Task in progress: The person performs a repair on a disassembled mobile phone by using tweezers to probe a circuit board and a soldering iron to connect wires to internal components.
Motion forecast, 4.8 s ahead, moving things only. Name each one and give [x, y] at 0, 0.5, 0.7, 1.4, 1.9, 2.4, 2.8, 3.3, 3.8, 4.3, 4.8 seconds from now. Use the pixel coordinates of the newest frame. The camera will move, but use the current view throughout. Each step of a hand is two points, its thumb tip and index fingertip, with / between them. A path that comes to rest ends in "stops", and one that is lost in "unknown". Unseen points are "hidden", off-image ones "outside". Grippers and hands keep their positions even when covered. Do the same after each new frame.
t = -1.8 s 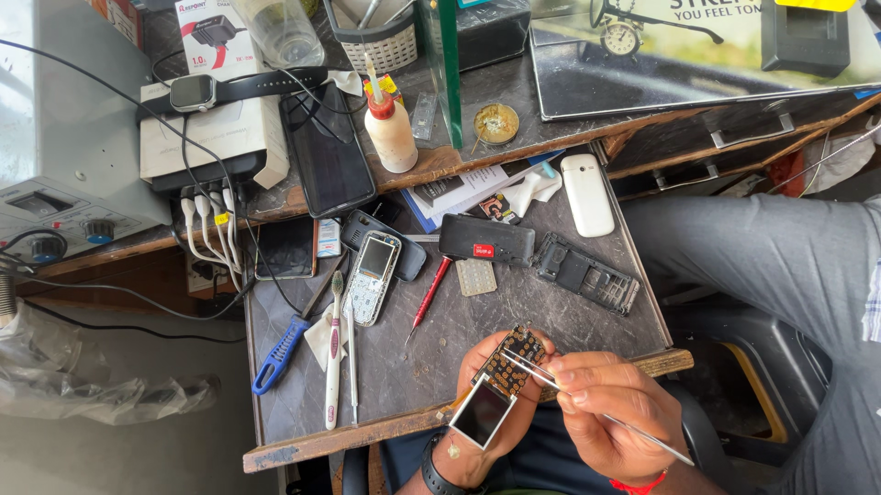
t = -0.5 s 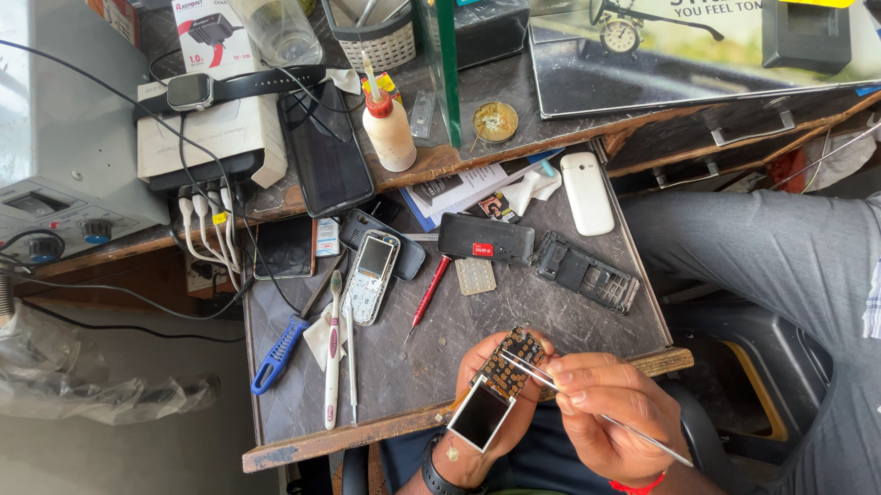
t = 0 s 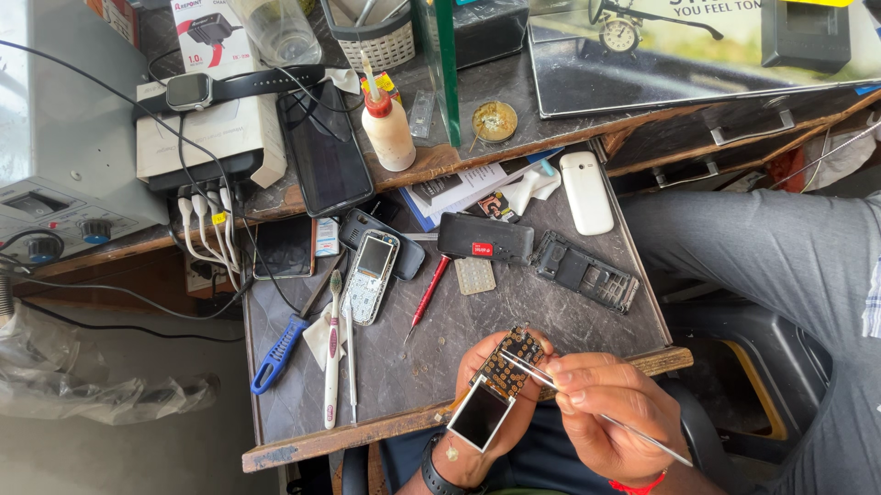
phone circuit board with screen: [496, 388] [495, 387] [495, 387] [496, 387] [487, 381] [444, 370] [471, 365] [552, 335] [564, 311] [569, 306] [563, 311]
metal tweezers: [596, 408] [595, 407] [597, 407] [597, 406] [690, 354] [571, 349] [551, 320] [548, 317] [545, 315] stops
left hand: [499, 370]/[525, 342] [504, 364]/[527, 342] [497, 371]/[525, 342] [506, 367]/[529, 341] [500, 359]/[530, 343] [443, 354]/[488, 326] [475, 358]/[486, 314] [550, 361]/[526, 296] [533, 294]/[540, 272] [400, 219]/[402, 205] [401, 243]/[409, 239]
right hand: [564, 396]/[580, 389] [565, 398]/[581, 391] [565, 398]/[580, 391] [566, 393]/[581, 388] [653, 342]/[682, 328] [566, 360]/[552, 341] [561, 402]/[553, 326] [569, 317]/[527, 292] [586, 297]/[547, 269] [590, 301]/[551, 276] [584, 302]/[543, 279]

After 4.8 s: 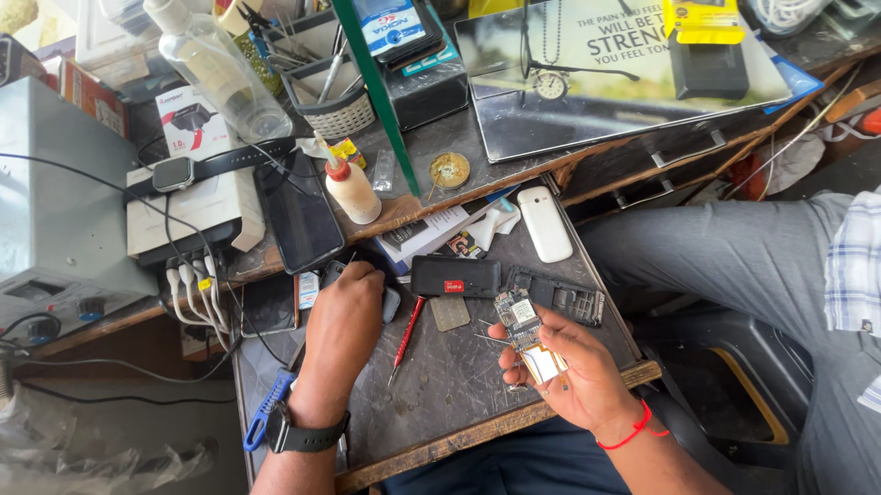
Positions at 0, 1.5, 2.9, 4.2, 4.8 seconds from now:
phone circuit board with screen: [530, 337] [503, 333] [479, 340] [498, 305] [464, 306]
left hand: [374, 287]/[382, 283] [479, 334]/[490, 303] [488, 364]/[495, 286] [475, 312]/[487, 297] [431, 307]/[441, 297]
right hand: [547, 327]/[509, 308] [520, 336]/[504, 324] [486, 348]/[485, 301] [505, 320]/[510, 265] [497, 320]/[497, 267]

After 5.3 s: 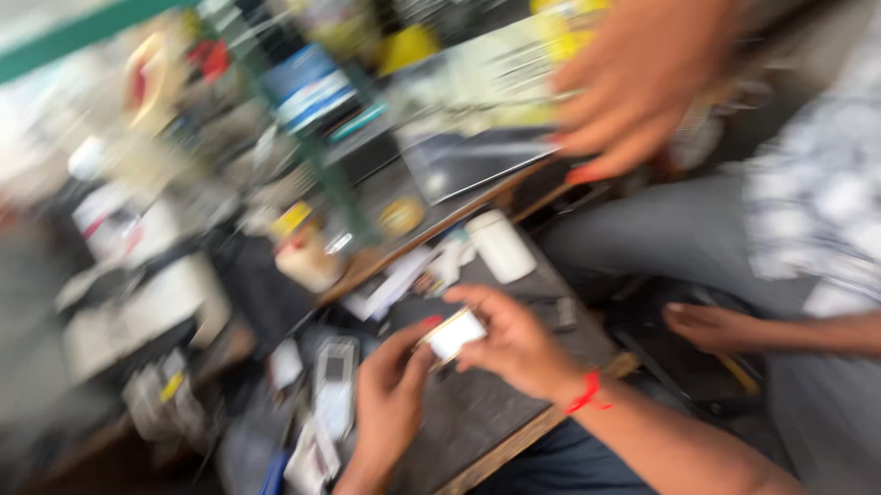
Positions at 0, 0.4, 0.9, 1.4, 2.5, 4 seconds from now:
phone circuit board with screen: [452, 337] [456, 332] [453, 331] [463, 337] [456, 353] [451, 361]
left hand: [424, 354]/[430, 338] [432, 347]/[430, 317] [439, 352]/[427, 316] [382, 342]/[414, 336] [440, 366]/[435, 346] [410, 346]/[412, 344]
right hand: [465, 351]/[449, 298] [470, 351]/[457, 307] [478, 327]/[465, 307] [485, 352]/[477, 342] [473, 365]/[462, 332] [464, 371]/[455, 346]

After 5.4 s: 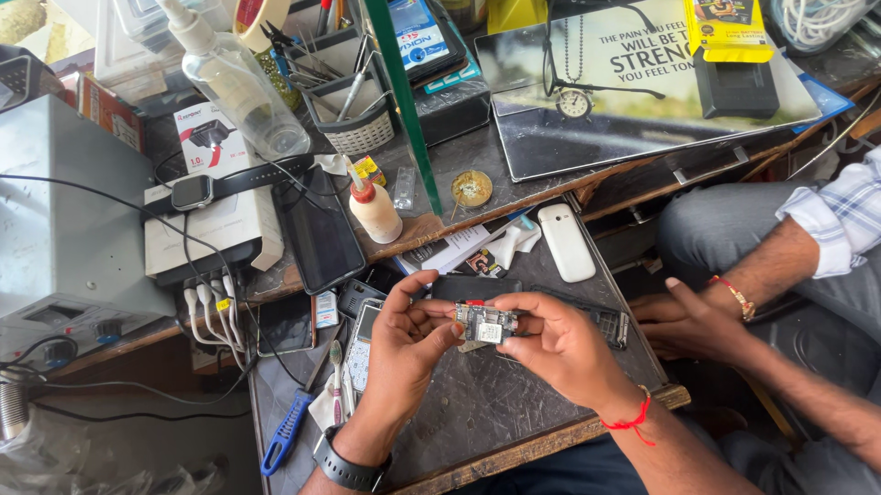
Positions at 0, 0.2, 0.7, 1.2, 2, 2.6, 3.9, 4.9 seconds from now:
phone circuit board with screen: [486, 323] [486, 322] [484, 324] [486, 325] [494, 329] [497, 340] [490, 331] [498, 318]
left hand: [457, 327]/[436, 276] [455, 326]/[436, 277] [456, 330]/[445, 289] [462, 333]/[451, 295] [468, 344]/[468, 325] [461, 339]/[457, 326] [449, 388]/[460, 363] [421, 307]/[413, 305]
right hand: [508, 345]/[494, 305] [502, 352]/[491, 302] [503, 350]/[493, 302] [504, 353]/[493, 304] [508, 345]/[500, 321] [521, 349]/[517, 342] [496, 320]/[492, 307] [514, 325]/[507, 301]

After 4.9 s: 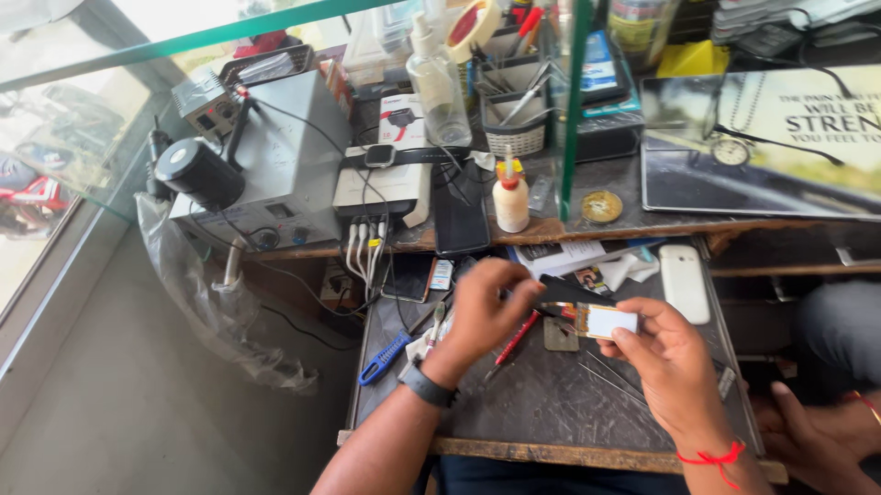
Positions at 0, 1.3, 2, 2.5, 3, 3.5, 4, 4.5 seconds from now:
phone circuit board with screen: [603, 322] [632, 372] [630, 374] [667, 358] stops
left hand: [536, 284]/[529, 281] [568, 220]/[570, 220] [584, 214]/[583, 212] [609, 360]/[613, 355] [622, 362]/[624, 351] [627, 363]/[628, 348] [627, 363]/[631, 350] [624, 368]/[629, 356]
right hand: [617, 333]/[617, 310] [645, 384]/[639, 363] [644, 386]/[640, 364] [667, 378]/[671, 341] [673, 379]/[674, 345] stops

